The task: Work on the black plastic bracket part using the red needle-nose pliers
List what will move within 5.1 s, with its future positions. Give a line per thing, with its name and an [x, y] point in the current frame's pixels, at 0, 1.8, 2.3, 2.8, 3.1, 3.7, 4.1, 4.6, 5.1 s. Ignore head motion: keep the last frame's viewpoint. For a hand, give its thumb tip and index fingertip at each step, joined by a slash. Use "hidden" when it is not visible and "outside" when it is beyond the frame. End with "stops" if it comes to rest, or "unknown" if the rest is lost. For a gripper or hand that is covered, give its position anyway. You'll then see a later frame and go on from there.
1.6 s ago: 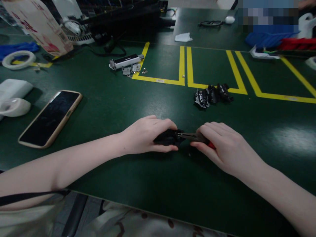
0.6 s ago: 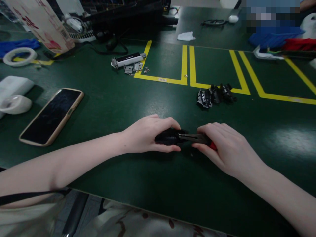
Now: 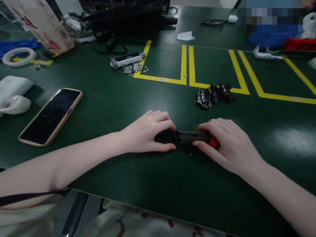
black plastic bracket: [167, 137] [171, 136] [171, 136] [171, 136] [171, 136] [182, 138] [182, 145] [183, 151] [184, 154]
red needle-nose pliers: [206, 138] [222, 127] [224, 127] [250, 124] [229, 130] [229, 138] [227, 149] [229, 152] [230, 152]
right hand: [193, 141]/[198, 133] [213, 130]/[221, 117] [215, 131]/[220, 118] [228, 126]/[232, 111] [218, 135]/[220, 120] [216, 142]/[223, 122] [214, 154]/[220, 132] stops

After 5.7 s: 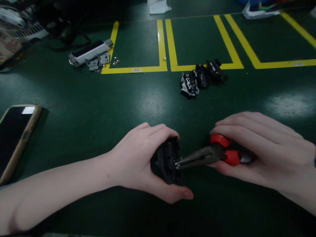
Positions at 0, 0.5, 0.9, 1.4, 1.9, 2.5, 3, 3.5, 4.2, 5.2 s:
black plastic bracket: [168, 161] [167, 154] [167, 152] [167, 152] [167, 153] [169, 153] [169, 151] [167, 151] [167, 145] [167, 152]
red needle-nose pliers: [221, 153] [217, 151] [215, 150] [217, 150] [211, 148] [209, 146] [205, 147] [208, 147] [202, 145] [207, 150]
left hand: [194, 200]/[179, 144] [192, 190]/[180, 136] [189, 183]/[181, 131] [191, 187]/[180, 128] [195, 191]/[179, 135] [195, 190]/[180, 136] [196, 188]/[180, 138] [196, 186]/[179, 144] [189, 179]/[179, 122] [191, 190]/[179, 133]
right hand: [206, 155]/[207, 139] [205, 154]/[207, 140] [202, 155]/[208, 141] [203, 155]/[210, 143] [199, 156]/[207, 138] [195, 154]/[202, 136] [192, 152]/[199, 136] [202, 143]/[200, 135] [199, 145]/[198, 136] [207, 145]/[201, 141]

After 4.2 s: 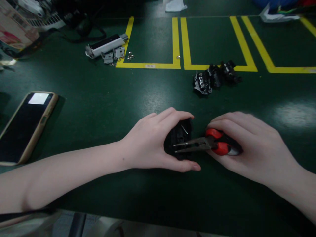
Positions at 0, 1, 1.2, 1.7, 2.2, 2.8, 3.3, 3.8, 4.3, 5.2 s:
black plastic bracket: [180, 139] [180, 146] [178, 149] [178, 150] [178, 148] [184, 147] [182, 147] [174, 144] [172, 150] [172, 150]
red needle-nose pliers: [213, 143] [218, 148] [216, 148] [215, 150] [215, 146] [237, 142] [235, 136] [231, 127] [228, 121] [220, 122]
small metal pin: hidden hidden hidden hidden hidden hidden [188, 137] [183, 149] hidden hidden
left hand: [201, 171]/[193, 119] [203, 182]/[191, 129] [200, 182]/[187, 134] [202, 189]/[186, 138] [206, 184]/[191, 132] [200, 179]/[207, 125] [199, 188]/[201, 126] [187, 164]/[180, 131] [169, 129]/[169, 132] [173, 124]/[166, 129]
right hand: [210, 142]/[210, 133] [217, 143]/[212, 139] [216, 144]/[211, 142] [216, 145]/[211, 143] [207, 142]/[207, 134] [218, 136]/[222, 129] [219, 133]/[222, 125] [222, 128]/[224, 120] [215, 129]/[224, 117] [204, 133]/[203, 116]

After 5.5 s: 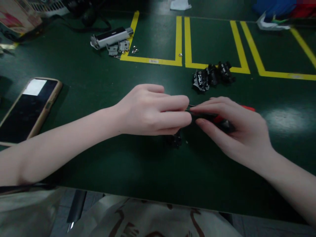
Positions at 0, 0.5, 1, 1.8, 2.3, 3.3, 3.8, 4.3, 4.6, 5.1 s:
black plastic bracket: [173, 138] [173, 138] [173, 135] [175, 137] [175, 138] hidden hidden [190, 138] [172, 141] [164, 131]
red needle-nose pliers: [217, 116] [217, 113] [217, 113] [217, 113] [217, 113] [217, 113] [217, 113] [217, 113] [217, 114] [231, 102]
left hand: [183, 122]/[180, 121] [185, 128]/[188, 124] [180, 153]/[190, 116] [178, 149]/[198, 114] [177, 147]/[196, 114] [290, 215]/[277, 198] [275, 207]/[260, 212] [192, 166]/[216, 122] [177, 160]/[190, 127] [178, 152]/[166, 128]
right hand: [197, 121]/[191, 114] [189, 130]/[190, 129] [196, 136]/[193, 136] [187, 138]/[185, 144] [183, 140]/[181, 145] unknown

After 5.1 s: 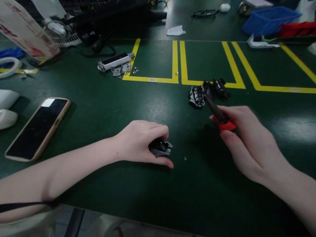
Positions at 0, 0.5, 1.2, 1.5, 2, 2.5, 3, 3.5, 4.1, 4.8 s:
black plastic bracket: [160, 147] [163, 143] [169, 157] [171, 163] [169, 167] [167, 170] [168, 171] [170, 174] stops
red needle-nose pliers: [222, 120] [207, 131] [216, 146] [223, 150] [213, 153] [212, 151] [211, 153] stops
left hand: [174, 170]/[162, 143] [168, 154]/[168, 139] [171, 163]/[182, 148] [175, 164]/[179, 154] [178, 168]/[182, 155] [173, 159]/[177, 162] [173, 159]/[176, 165] [173, 160]/[177, 163] [174, 156]/[177, 159] [177, 164]/[179, 163]
right hand: [221, 129]/[211, 107] [203, 140]/[201, 121] [203, 143]/[204, 139] [201, 143]/[208, 142] [197, 146]/[202, 146] [197, 144]/[201, 143] [197, 145]/[201, 146] [197, 146]/[202, 148] stops

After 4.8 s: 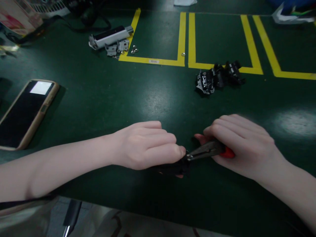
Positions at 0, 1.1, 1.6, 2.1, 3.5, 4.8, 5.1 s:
black plastic bracket: [172, 168] [170, 149] [170, 147] [170, 147] [170, 149] [167, 131] [167, 131]
red needle-nose pliers: [219, 148] [216, 145] [217, 143] [218, 143] [221, 145] [223, 134] [222, 134]
left hand: [180, 160]/[181, 157] [184, 167]/[183, 141] [183, 165]/[180, 141] [183, 166]/[181, 141] [185, 173]/[183, 144] [190, 191]/[181, 191] [191, 197]/[178, 187]
right hand: [201, 137]/[209, 141] [205, 137]/[208, 141] [204, 136]/[206, 138] [204, 135]/[209, 139] [204, 135]/[211, 141] [209, 130]/[213, 131] [207, 130]/[213, 129]

